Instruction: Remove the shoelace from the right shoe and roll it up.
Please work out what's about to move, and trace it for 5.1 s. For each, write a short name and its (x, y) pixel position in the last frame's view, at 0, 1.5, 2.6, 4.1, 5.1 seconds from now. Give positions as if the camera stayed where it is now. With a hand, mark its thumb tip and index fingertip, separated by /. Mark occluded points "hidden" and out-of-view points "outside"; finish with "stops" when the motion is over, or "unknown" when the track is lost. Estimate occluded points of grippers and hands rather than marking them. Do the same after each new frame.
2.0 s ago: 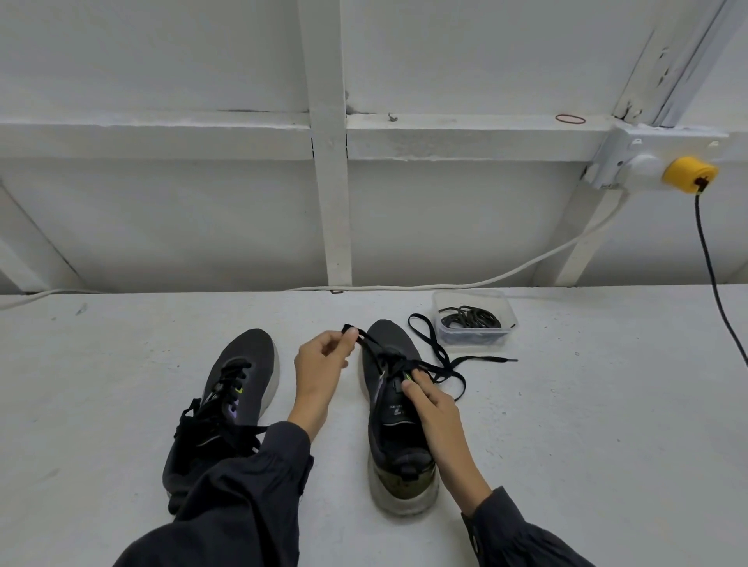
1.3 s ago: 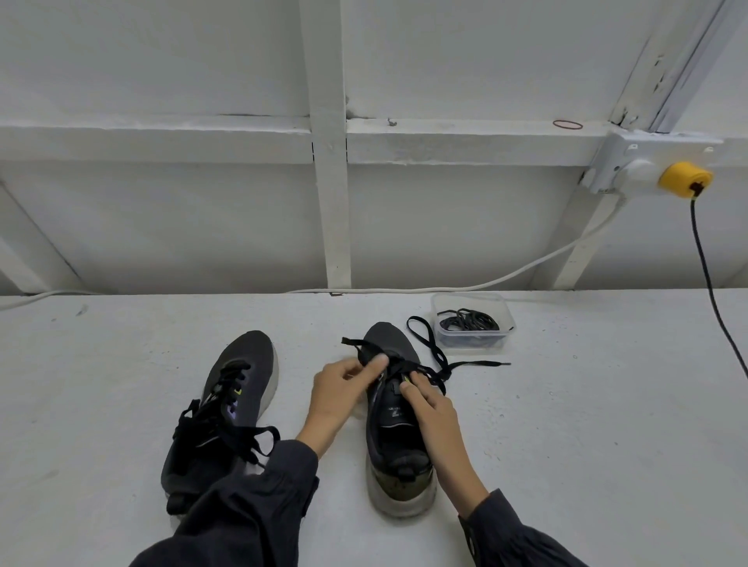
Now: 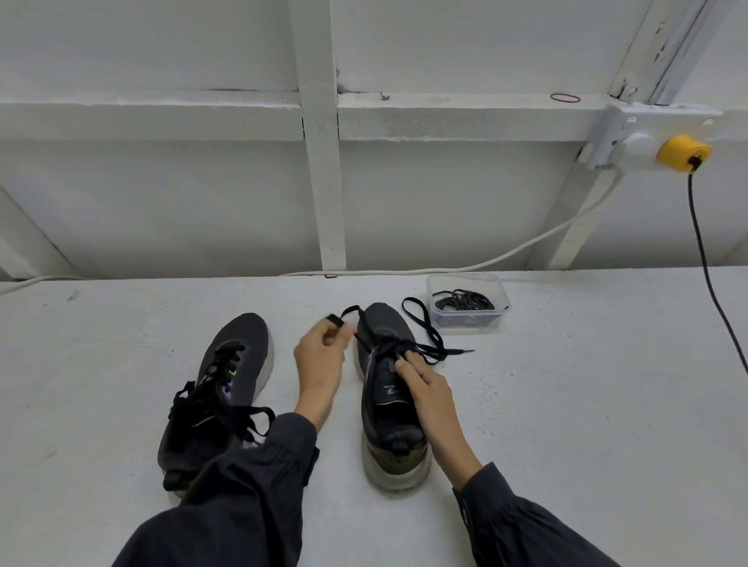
flat black shoelace: (395, 345) (376, 340) (350, 326) (366, 330) (369, 327)
left hand: (350, 323)/(349, 337) (379, 349)/(374, 347) (362, 349)/(367, 360) (330, 334)/(343, 347) (375, 379)/(374, 342)
right hand: (395, 360)/(399, 347) (396, 361)/(389, 359) (379, 356)/(367, 342) (406, 358)/(404, 361) (400, 325)/(402, 333)

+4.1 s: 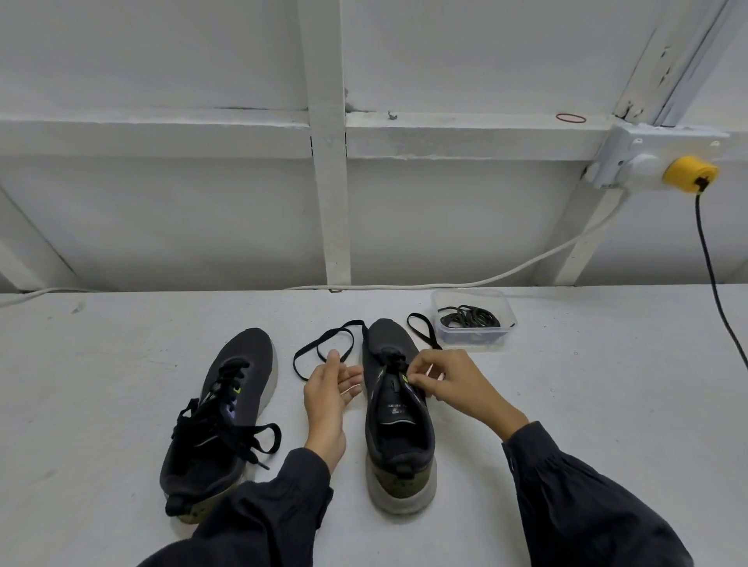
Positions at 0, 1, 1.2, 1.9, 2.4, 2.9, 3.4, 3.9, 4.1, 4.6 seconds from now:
flat black shoelace: (372, 347) (375, 344) (377, 344) (385, 346) (386, 348) (389, 350) (392, 353) (401, 354) (401, 353) (412, 346)
left hand: (335, 351)/(348, 365) (381, 398)/(380, 359) (382, 399)/(381, 361) (379, 399)/(380, 361) stops
right hand: (411, 377)/(410, 379) (406, 343)/(408, 350) (410, 365)/(411, 366) (407, 362)/(416, 368) (408, 362)/(419, 368) (400, 364)/(420, 370) (404, 356)/(419, 368) (412, 335)/(428, 353) (405, 357)/(420, 368) (398, 359)/(417, 369)

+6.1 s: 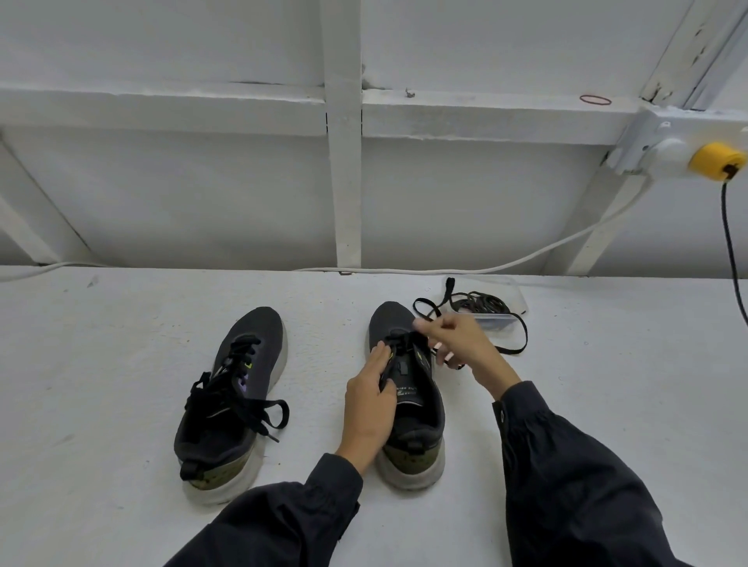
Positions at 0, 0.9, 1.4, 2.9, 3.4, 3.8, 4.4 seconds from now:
flat black shoelace: (438, 311) (441, 322) (441, 322) (447, 334) stops
left hand: (384, 383)/(387, 343) (410, 344)/(412, 345) (407, 339)/(411, 340) (390, 343)/(389, 341) (388, 323)/(385, 326) (398, 335)/(397, 333) (384, 331)/(390, 330)
right hand: (412, 322)/(429, 339) (420, 337)/(425, 351) (422, 340)/(429, 351) (407, 352)/(408, 339) (407, 357)/(418, 333) stops

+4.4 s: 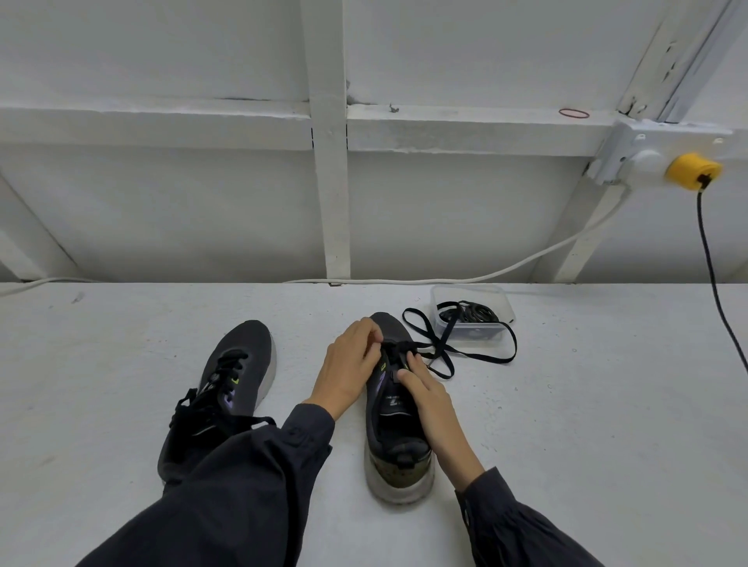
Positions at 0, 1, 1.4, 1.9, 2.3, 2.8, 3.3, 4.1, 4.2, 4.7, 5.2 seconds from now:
flat black shoelace: (437, 344) (436, 343) (436, 345) (432, 343) (426, 339) (429, 346) (425, 347) (421, 347) (422, 346) (416, 347) (413, 350)
left hand: (373, 342)/(379, 342) (379, 351)/(374, 357) (373, 332)/(366, 342) (371, 325)/(365, 338) (352, 315)/(352, 322) (374, 341)/(370, 350) (387, 353)/(386, 345) (374, 350)/(372, 348) (378, 350)/(374, 351) (368, 345)/(370, 353) (356, 320)/(355, 328)
right hand: (396, 369)/(405, 348) (395, 369)/(405, 349) (395, 369)/(404, 349) (397, 370)/(407, 349) (397, 371)/(405, 348) (396, 370)/(394, 343) (396, 370)/(395, 347) (395, 371)/(391, 348) (395, 371)/(393, 347) (394, 372)/(390, 354) (394, 372)/(388, 369)

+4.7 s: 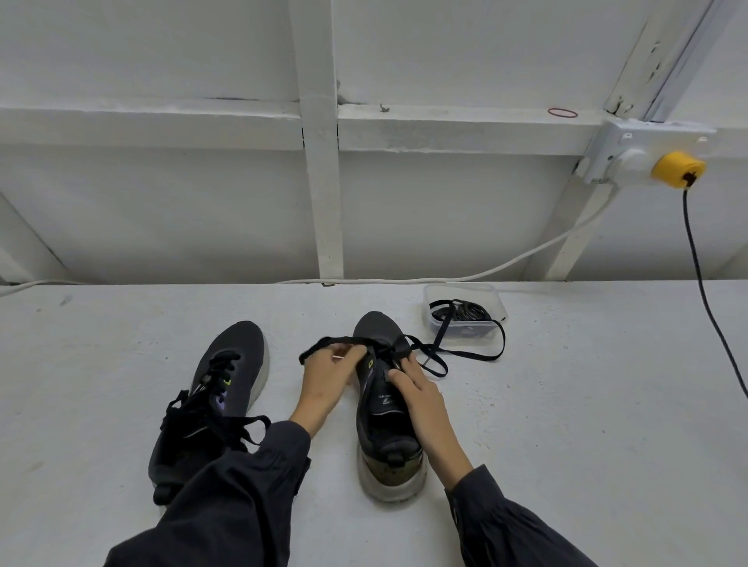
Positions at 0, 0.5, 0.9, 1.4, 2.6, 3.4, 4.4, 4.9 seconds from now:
flat black shoelace: (409, 346) (406, 349) (408, 350) (408, 348) (400, 354) (382, 345) (375, 334) (375, 336)
left hand: (360, 344)/(362, 352) (349, 319)/(348, 327) (356, 331)/(353, 339) (368, 345)/(361, 354) (376, 346)/(365, 354) (365, 348)/(367, 347) (361, 349)/(359, 354) (356, 354)/(357, 356)
right hand: (387, 371)/(383, 353) (387, 370)/(381, 368) (388, 370)/(378, 360) (388, 370)/(377, 363) (389, 369)/(382, 368) (374, 353)/(382, 354) (368, 350)/(384, 368) (374, 354)/(385, 372)

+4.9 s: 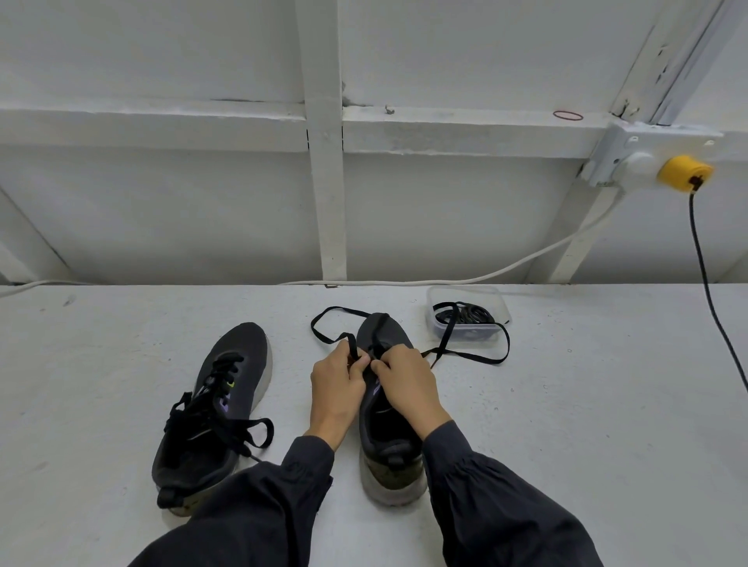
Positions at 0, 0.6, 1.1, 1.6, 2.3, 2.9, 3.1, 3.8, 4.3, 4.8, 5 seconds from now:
flat black shoelace: (379, 339) (386, 341) (388, 342) (390, 344) (391, 341) (391, 336) (392, 333) (396, 334) (400, 333) (407, 333) (406, 331)
left hand: (359, 356)/(361, 358) (333, 333)/(335, 344) (338, 333)/(356, 363) (391, 364)/(366, 337) (388, 379)/(366, 336) (398, 377)/(371, 333) (396, 377)/(370, 334) (402, 372)/(371, 335) stops
right hand: (378, 357)/(389, 375) (402, 353)/(396, 362) (405, 358)/(399, 340) (402, 352)/(403, 351) (397, 352)/(403, 354) (405, 338)/(410, 340) (401, 331)/(405, 336) (409, 340)/(412, 343) (408, 341)/(412, 343) (411, 340)/(413, 343) (411, 332)/(417, 340)

